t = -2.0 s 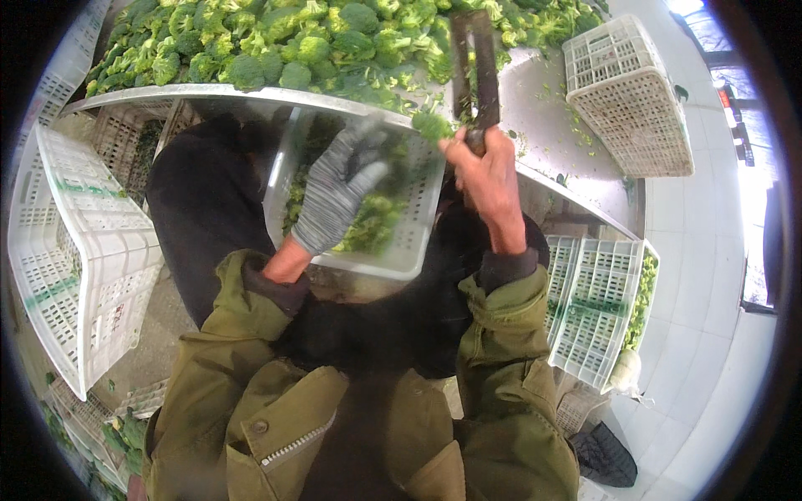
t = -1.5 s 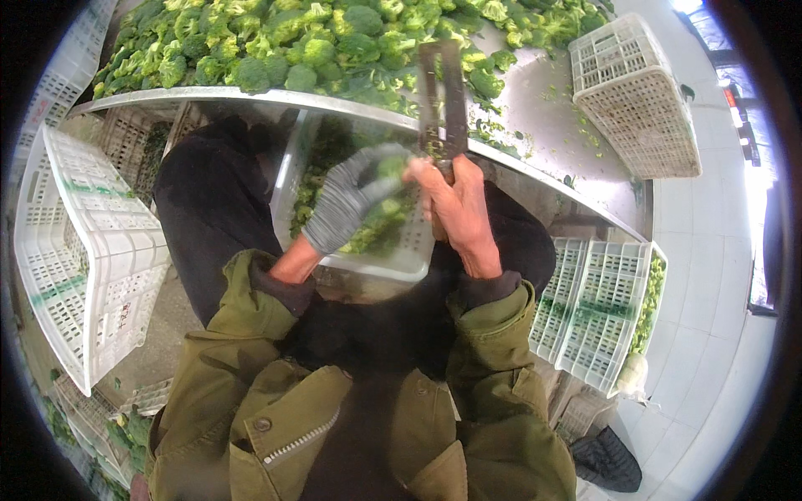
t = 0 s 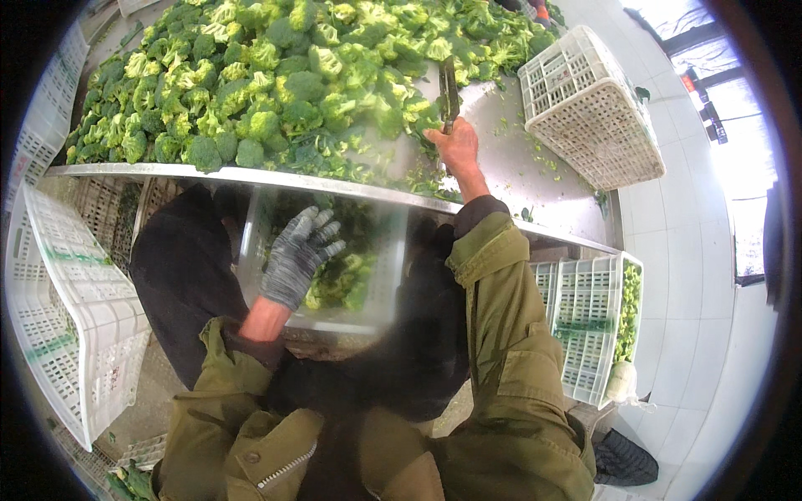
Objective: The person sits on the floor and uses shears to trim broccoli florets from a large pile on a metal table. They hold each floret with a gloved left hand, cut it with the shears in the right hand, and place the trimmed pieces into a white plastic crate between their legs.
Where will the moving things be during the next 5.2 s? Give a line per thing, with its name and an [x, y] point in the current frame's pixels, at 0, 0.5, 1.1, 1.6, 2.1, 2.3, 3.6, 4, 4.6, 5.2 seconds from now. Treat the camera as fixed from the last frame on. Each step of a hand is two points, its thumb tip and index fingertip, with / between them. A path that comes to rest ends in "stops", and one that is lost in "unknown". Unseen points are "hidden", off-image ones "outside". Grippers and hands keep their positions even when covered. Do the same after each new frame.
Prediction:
slotted double-blade knife: [449, 98] [390, 132] [351, 197] [339, 203] [332, 205] [332, 201] [431, 102] [425, 125] [496, 115] [495, 93]
large broccoli floret: [424, 123] [372, 184] [323, 220] [319, 225] [331, 227] [330, 222] hidden hidden hidden hidden
left hand: [303, 219]/[317, 209] [323, 219]/[346, 203] [319, 220]/[323, 195] [322, 222]/[322, 198] [327, 229]/[325, 200] [319, 223]/[318, 198] [314, 232]/[312, 215] [320, 234]/[319, 215] [327, 242]/[325, 222] [346, 252]/[347, 235]
right hand: [426, 131]/[445, 132] [383, 203]/[400, 177] [348, 256]/[369, 250] [346, 258]/[367, 266] [337, 256]/[352, 252] [336, 252]/[350, 249] [442, 130]/[449, 124] [443, 154]/[449, 147] [491, 139]/[495, 135] [490, 105]/[494, 104]

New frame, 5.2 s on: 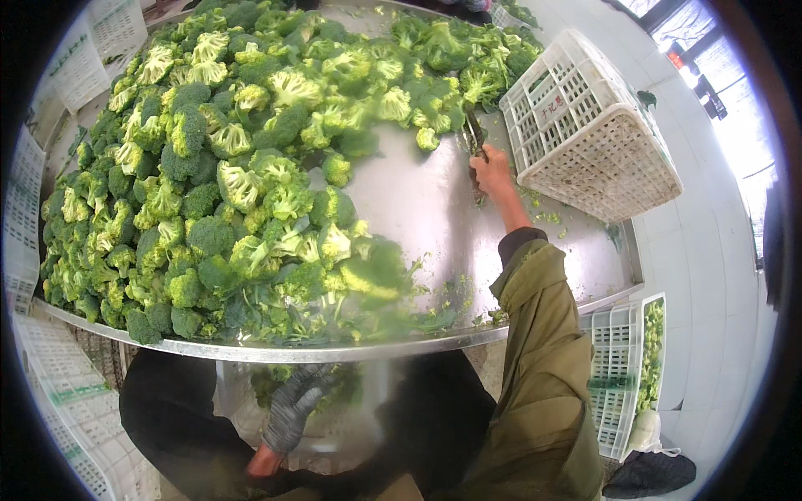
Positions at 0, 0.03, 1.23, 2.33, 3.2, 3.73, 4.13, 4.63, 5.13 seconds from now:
slotted double-blade knife: [475, 140] [472, 141] [481, 153] [386, 192] [460, 203] [427, 176] [370, 233] [317, 341] [311, 354]
pale green broccoli floret: hidden hidden hidden hidden [409, 247] [411, 239] [365, 318] [298, 388] [289, 370]
left hand: [319, 389]/[320, 364] [319, 390]/[320, 364] [332, 397]/[335, 372] [339, 399]/[339, 373] [343, 414]/[347, 383] [321, 413]/[332, 377] [303, 397]/[314, 356] [286, 386]/[300, 354] [286, 374]/[291, 341]
right hand: [471, 158]/[475, 154] [469, 157]/[474, 152] [484, 191]/[487, 180] [397, 215]/[393, 200] [460, 258]/[479, 253] [421, 231]/[436, 223] [379, 314]/[398, 291] [319, 409]/[344, 389] [318, 413]/[333, 399]

